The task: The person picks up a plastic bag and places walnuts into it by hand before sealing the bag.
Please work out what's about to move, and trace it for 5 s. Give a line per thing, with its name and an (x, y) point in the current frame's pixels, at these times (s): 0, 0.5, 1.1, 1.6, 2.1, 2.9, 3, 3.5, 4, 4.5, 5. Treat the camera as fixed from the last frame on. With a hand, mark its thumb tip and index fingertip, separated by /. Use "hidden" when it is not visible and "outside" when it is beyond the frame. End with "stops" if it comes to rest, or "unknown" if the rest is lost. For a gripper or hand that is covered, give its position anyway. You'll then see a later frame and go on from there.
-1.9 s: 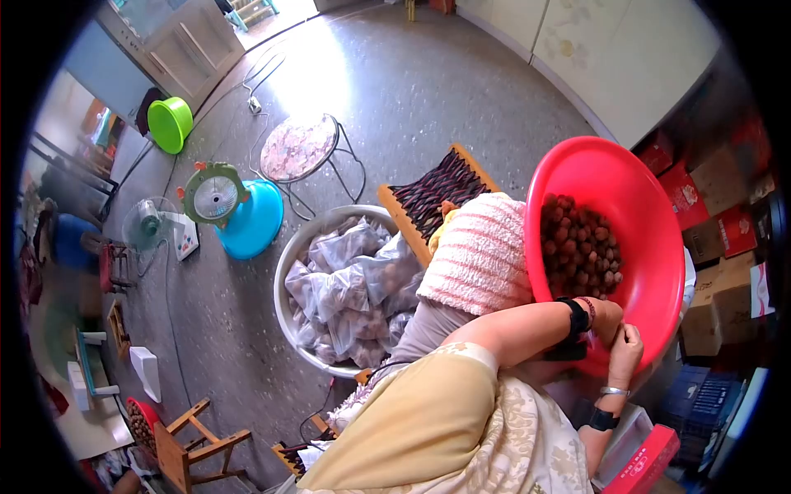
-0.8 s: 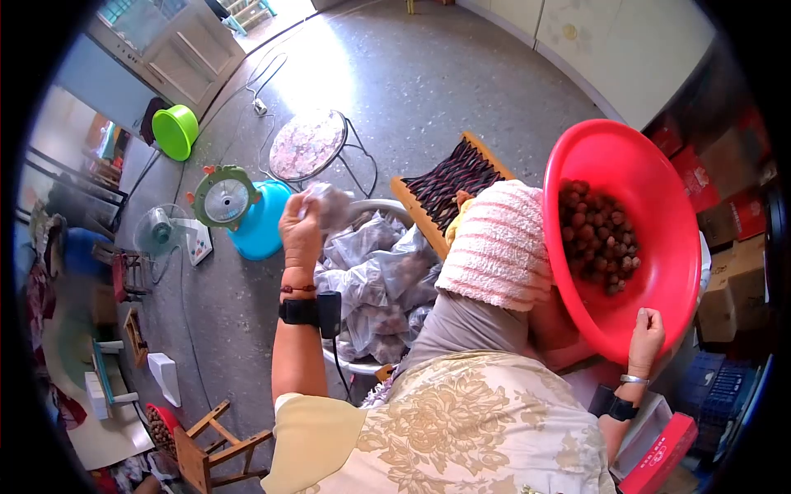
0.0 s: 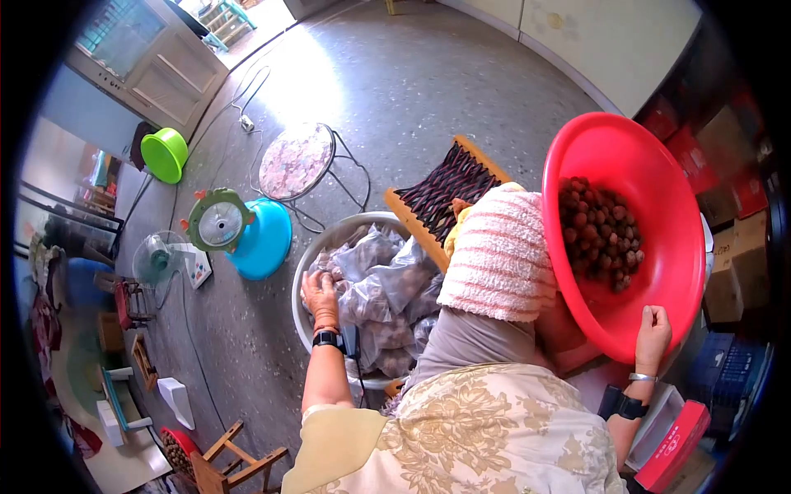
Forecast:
small translucent plastic bag: hidden hidden hidden hidden hidden (713, 385) (721, 370) (656, 298) (645, 292) (650, 304) (636, 314)
left hand: (330, 274)/(323, 269) (343, 265)/(314, 254) (364, 224)/(342, 205) (543, 233)/(539, 212) (549, 235)/(543, 215) (565, 244)/(564, 224) (562, 236)/(560, 212) (646, 305)/(641, 303) (644, 305)/(643, 302) (624, 283)/(628, 279) (621, 299)/(624, 298)
right hand: (649, 304)/(648, 312) (647, 307)/(647, 313) (665, 311)/(665, 317) (697, 357)/(695, 359) (660, 416)/(655, 422) (703, 394)/(702, 396) (709, 375)/(710, 379) (646, 321)/(649, 322) (654, 319)/(656, 322) (670, 325)/(669, 335) (660, 317)/(661, 325)

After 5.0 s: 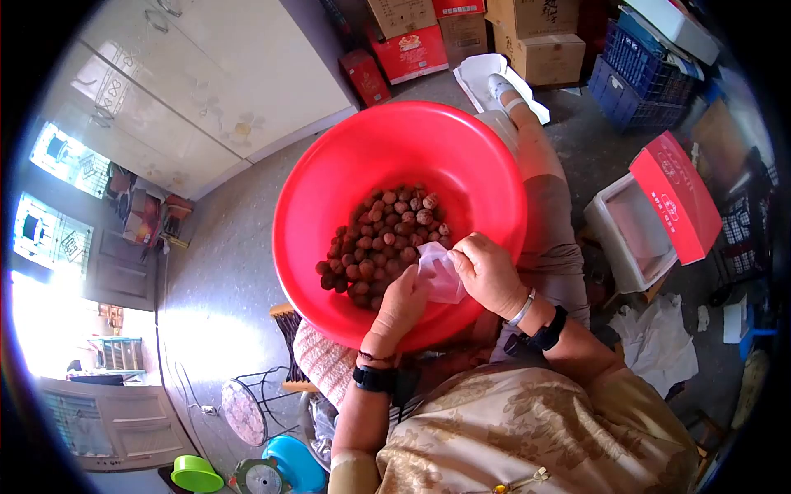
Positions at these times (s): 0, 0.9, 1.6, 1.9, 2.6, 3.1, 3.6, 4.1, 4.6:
left hand: (421, 279)/(428, 270) (371, 250)/(358, 241) (430, 280)/(428, 251) (427, 279)/(425, 246) (416, 267)/(425, 254) (417, 271)/(425, 264) (394, 262)/(402, 253) (334, 268)/(335, 261) (329, 276)/(326, 268)
right hand: (452, 252)/(463, 250) (451, 254)/(466, 253) (453, 253)/(467, 253) (449, 255)/(463, 255) (451, 259)/(463, 257) (453, 269)/(438, 259) (450, 277)/(452, 272) stops

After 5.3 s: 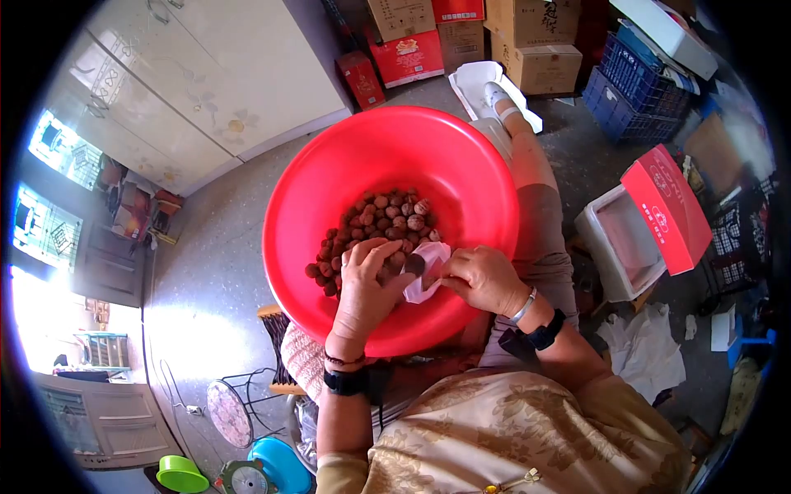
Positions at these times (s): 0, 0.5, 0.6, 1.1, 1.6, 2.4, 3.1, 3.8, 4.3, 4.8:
left hand: (398, 273)/(392, 241) (332, 272)/(327, 262) (334, 277)/(331, 267) (339, 284)/(343, 266) (342, 273)/(336, 261) (374, 267)/(366, 249) (358, 288)/(360, 280) (379, 264)/(376, 255) (369, 264)/(365, 248) (330, 270)/(328, 256)

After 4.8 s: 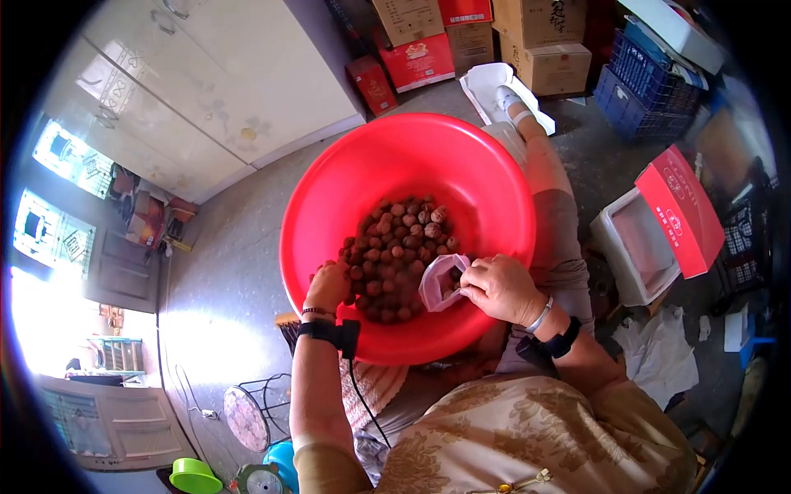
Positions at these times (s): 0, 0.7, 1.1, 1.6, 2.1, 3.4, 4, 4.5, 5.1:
light brown walnut: hidden (354, 259) (364, 257) (391, 268) (416, 278) (394, 269) (409, 274) hidden hidden
left hand: (347, 279)/(345, 265) (355, 265)/(363, 260) (359, 261)/(371, 247) (395, 279)/(388, 253) (420, 287)/(416, 266) (395, 281)/(393, 252) (410, 285)/(407, 256) (407, 282)/(407, 273) (419, 317)/(416, 305)

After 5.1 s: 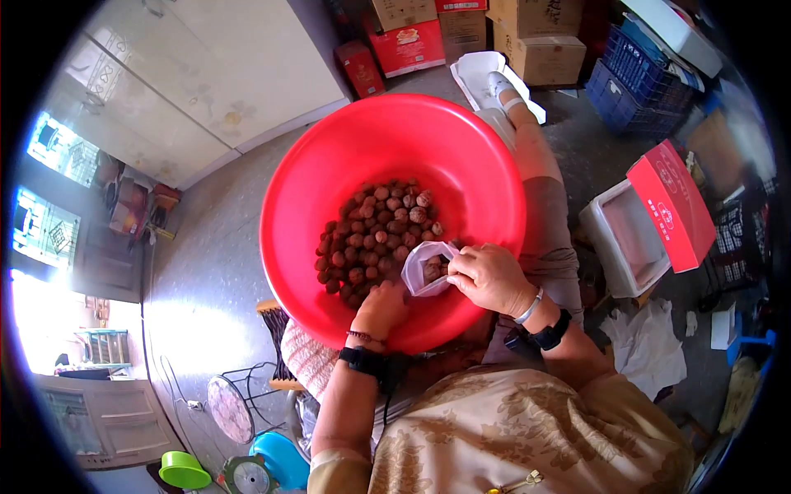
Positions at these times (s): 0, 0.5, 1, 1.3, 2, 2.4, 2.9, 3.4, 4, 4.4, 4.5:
left hand: (404, 304)/(400, 292) (407, 301)/(406, 291) (409, 296)/(405, 288) (408, 300)/(403, 291) (420, 304)/(420, 285) (421, 304)/(425, 285) (429, 285)/(437, 269) (430, 282)/(433, 265) (424, 296)/(433, 275) (427, 299)/(438, 281) (430, 301)/(439, 281)

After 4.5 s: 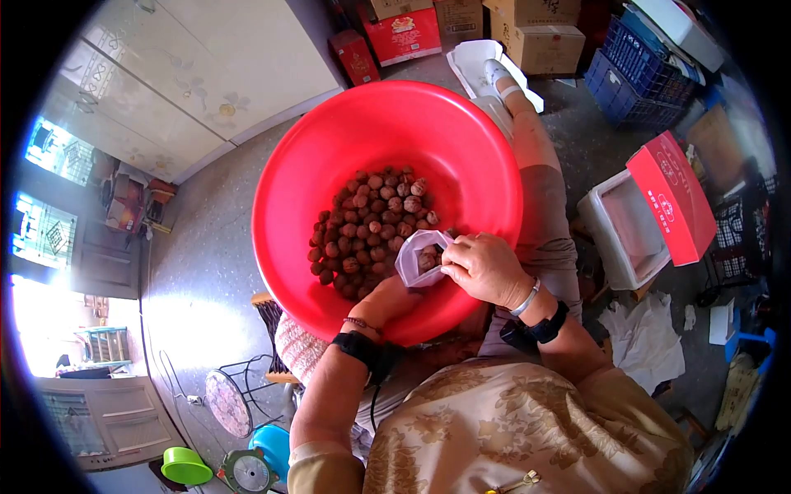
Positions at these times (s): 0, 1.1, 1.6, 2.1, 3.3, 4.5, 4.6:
brown walnut: hidden (387, 241) (381, 247) (369, 244) hidden hidden hidden
left hand: (425, 292)/(434, 272) (376, 239)/(391, 233) (385, 241)/(396, 244) (376, 246)/(376, 226) (383, 265)/(377, 253) (399, 283)/(401, 276) (397, 276)/(398, 271)

